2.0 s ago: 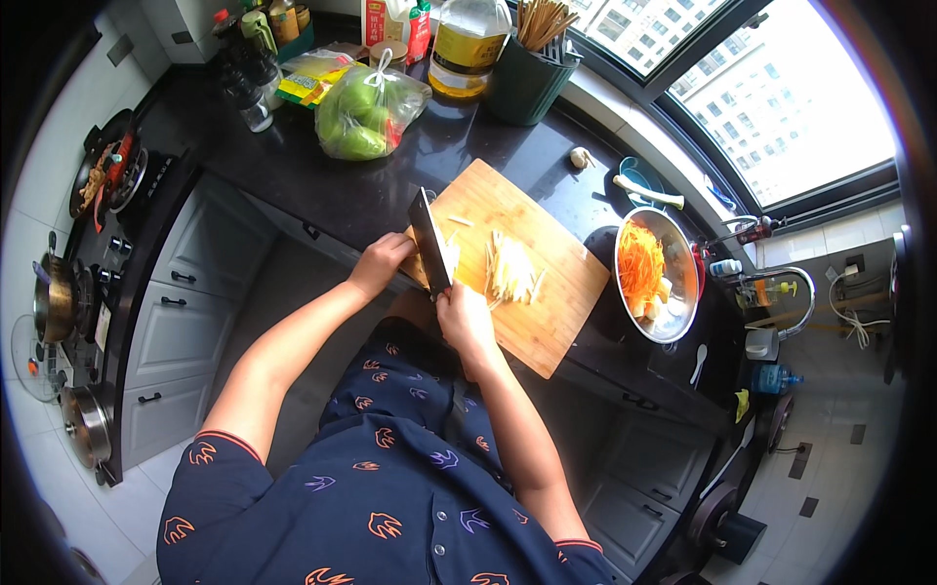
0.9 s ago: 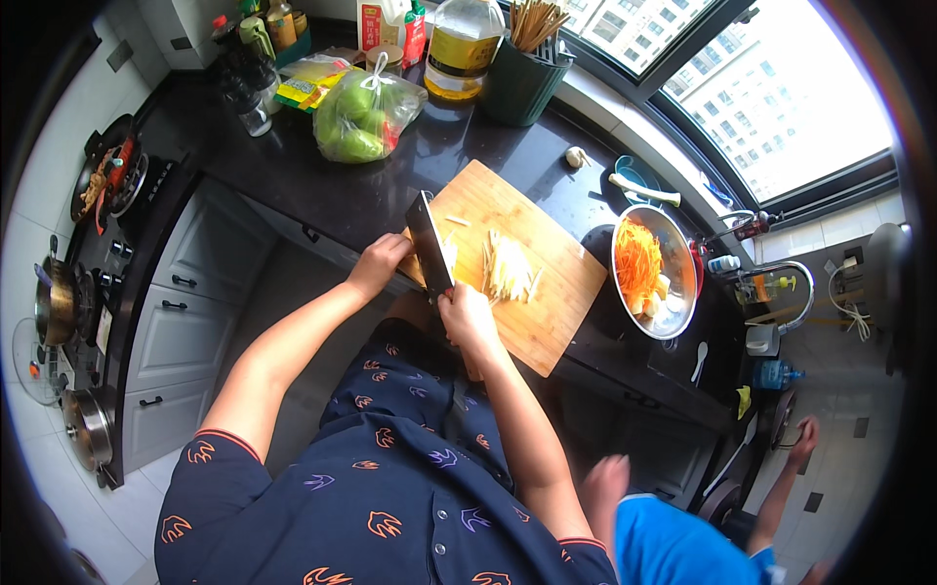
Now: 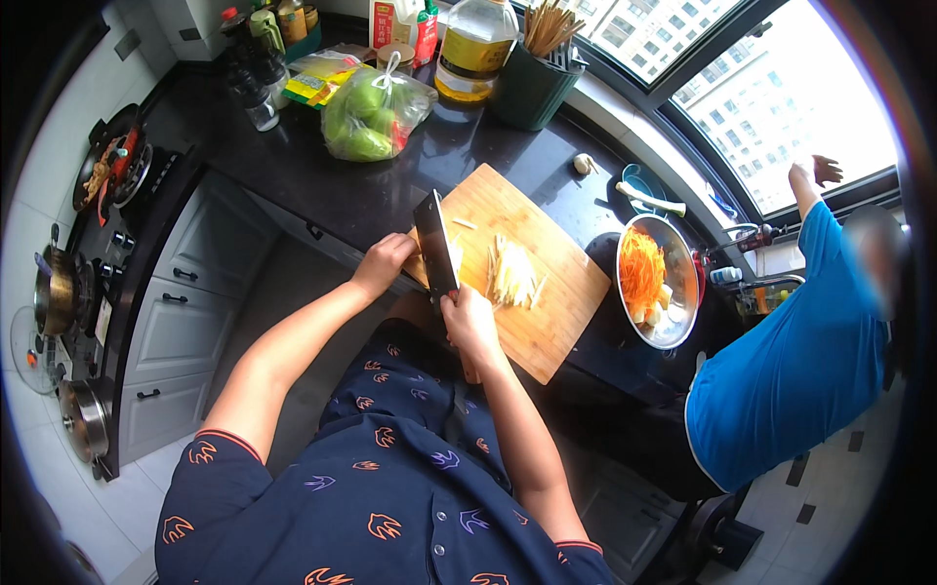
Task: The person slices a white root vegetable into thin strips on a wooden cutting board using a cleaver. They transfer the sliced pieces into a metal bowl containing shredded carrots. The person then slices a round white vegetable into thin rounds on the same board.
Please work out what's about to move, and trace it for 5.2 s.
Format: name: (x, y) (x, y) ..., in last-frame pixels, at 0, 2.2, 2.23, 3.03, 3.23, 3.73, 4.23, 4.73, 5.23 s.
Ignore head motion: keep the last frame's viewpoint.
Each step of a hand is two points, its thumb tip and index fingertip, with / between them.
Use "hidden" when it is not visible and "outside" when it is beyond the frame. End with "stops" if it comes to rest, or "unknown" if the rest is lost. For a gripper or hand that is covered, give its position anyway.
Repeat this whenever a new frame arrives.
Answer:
steel cleaver with wooden handle: (436, 252) (430, 254) (432, 254) (497, 283) (502, 291) (489, 295) (490, 298) (510, 301) (512, 306)
stack of white vegetable slices: (420, 260) hidden hidden (443, 266) hidden hidden hidden hidden hidden
left hand: (409, 251)/(412, 249) (401, 256)/(410, 251) (401, 256)/(410, 251) (435, 235)/(431, 232) (464, 285)/(462, 280) (478, 261)/(490, 258) (497, 267)/(504, 265) (470, 292)/(475, 289) (487, 288)/(492, 284)
right hand: (445, 296)/(448, 298) (438, 299)/(445, 303) (440, 299)/(446, 304) (535, 318)/(533, 303) (534, 323)/(533, 308) (532, 325)/(529, 310) (527, 324)/(525, 309) (543, 325)/(540, 315) (542, 328)/(541, 315)

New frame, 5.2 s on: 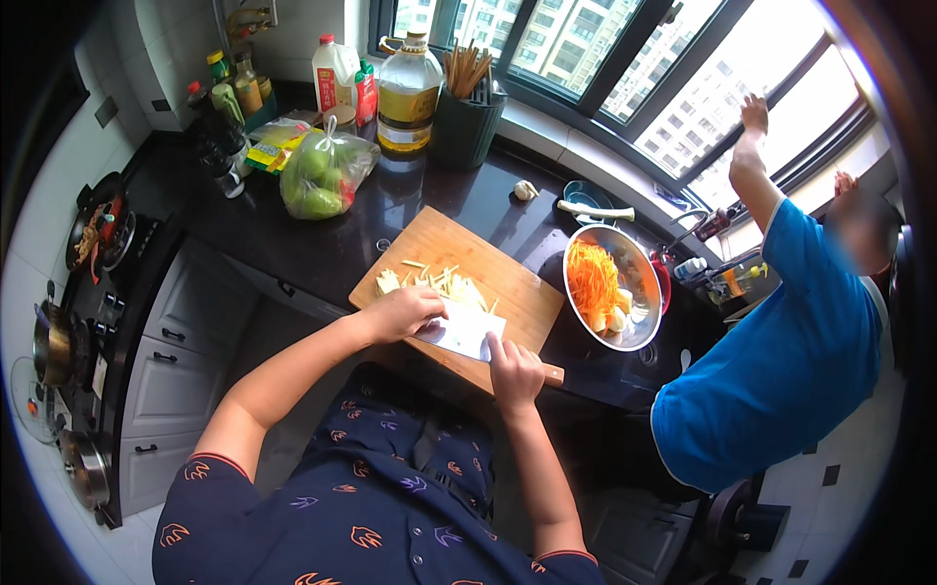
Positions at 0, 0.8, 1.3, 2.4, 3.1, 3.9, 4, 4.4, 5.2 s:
steel cleaver with wooden handle: (464, 332) (457, 327) (461, 337) (522, 337) (519, 338) (520, 336) stops
left hand: (437, 318)/(442, 314) (413, 295)/(421, 291) (431, 309)/(438, 304) (402, 314)/(398, 281) (390, 285)/(396, 260) (393, 300)/(394, 285) (403, 297)/(405, 280) (405, 316)/(401, 300) (399, 316)/(390, 286)
right hand: (497, 349)/(492, 336) (502, 348)/(498, 337) (502, 354)/(497, 340) (522, 364)/(522, 370) (517, 367)/(517, 374) (518, 364)/(517, 372) (517, 364)/(517, 372) (517, 364)/(515, 371) (520, 356)/(519, 363)

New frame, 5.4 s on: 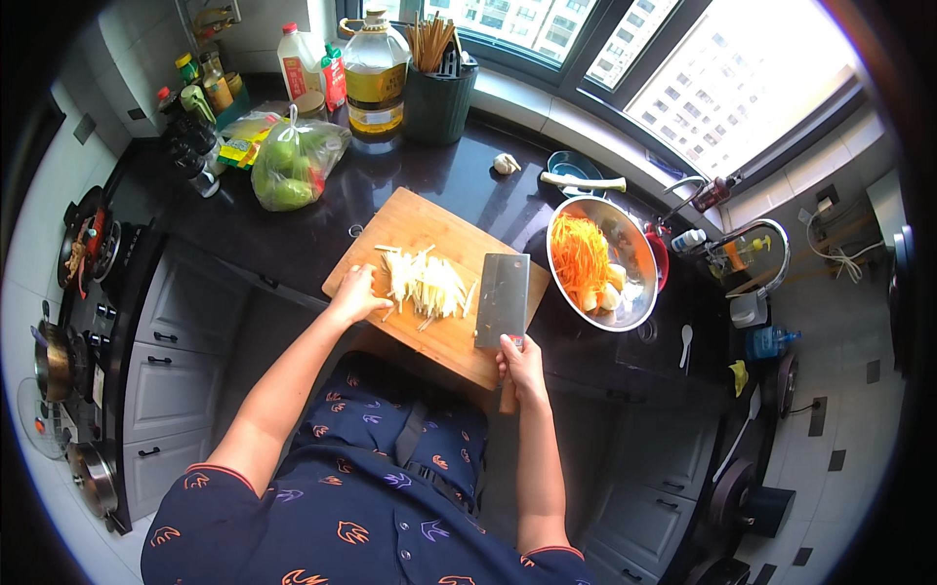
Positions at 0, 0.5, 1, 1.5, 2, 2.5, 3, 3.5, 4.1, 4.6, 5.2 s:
steel cleaver with wooden handle: (502, 306) (455, 300) (446, 305) (459, 305) (572, 281) (619, 257) (627, 253) (629, 250) (632, 245) (632, 248) (630, 269)
pile of white vegetable strips: (427, 284) (420, 282) (443, 276) (462, 277) (581, 248) (588, 237) (580, 233) stops
left hand: (389, 307)/(375, 273) (402, 306)/(382, 269) (441, 302)/(439, 269) (407, 273)/(415, 249) (402, 292)/(402, 267) (394, 297)/(395, 271) (408, 302)/(409, 275) (611, 249)/(614, 224) (610, 245)/(615, 233) (608, 229)/(610, 222) (601, 276)/(611, 257)
right hand: (501, 334)/(501, 342) (458, 331)/(458, 337) (446, 330)/(448, 336) (462, 337)/(462, 342) (571, 311)/(571, 316) (620, 281)/(623, 283) (634, 282)/(639, 283) (628, 285)/(629, 287) (626, 283)/(625, 281) (628, 291)/(626, 295) (625, 310)/(624, 314)

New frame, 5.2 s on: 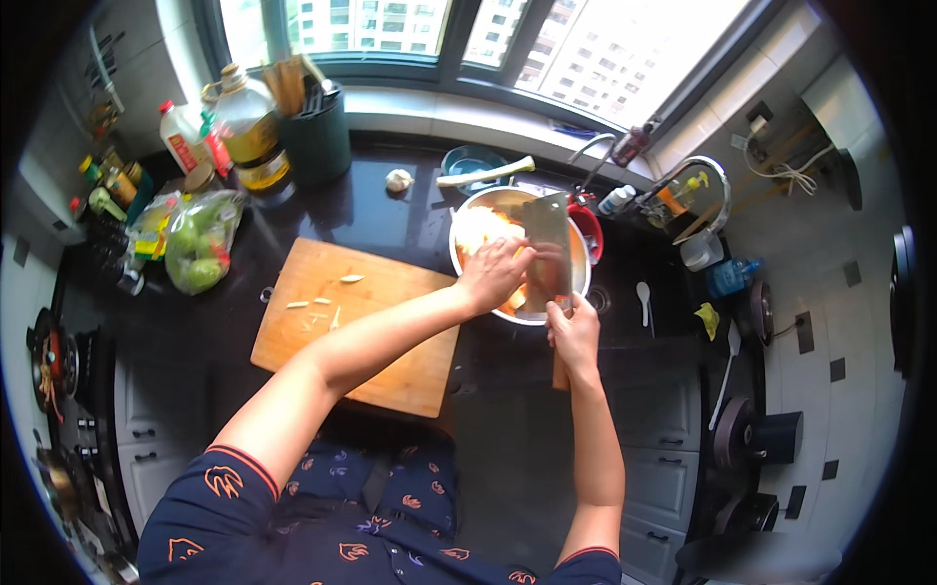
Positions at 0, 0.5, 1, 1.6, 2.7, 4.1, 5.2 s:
steel cleaver with wooden handle: (548, 257) (427, 330) (421, 324) (412, 325) (423, 382) (421, 379) (373, 347)
left hand: (519, 272)/(524, 250) (299, 299)/(299, 286) (346, 276)/(356, 271) (359, 289)/(368, 284) (345, 383)/(328, 363) (330, 357)/(325, 346) (317, 340)/(307, 314)
right hand: (552, 302)/(553, 306) (439, 372)/(444, 375) (432, 371)/(436, 374) (422, 369)/(425, 371) (427, 422)/(429, 425) (424, 419)/(427, 423) (390, 379)/(391, 381)

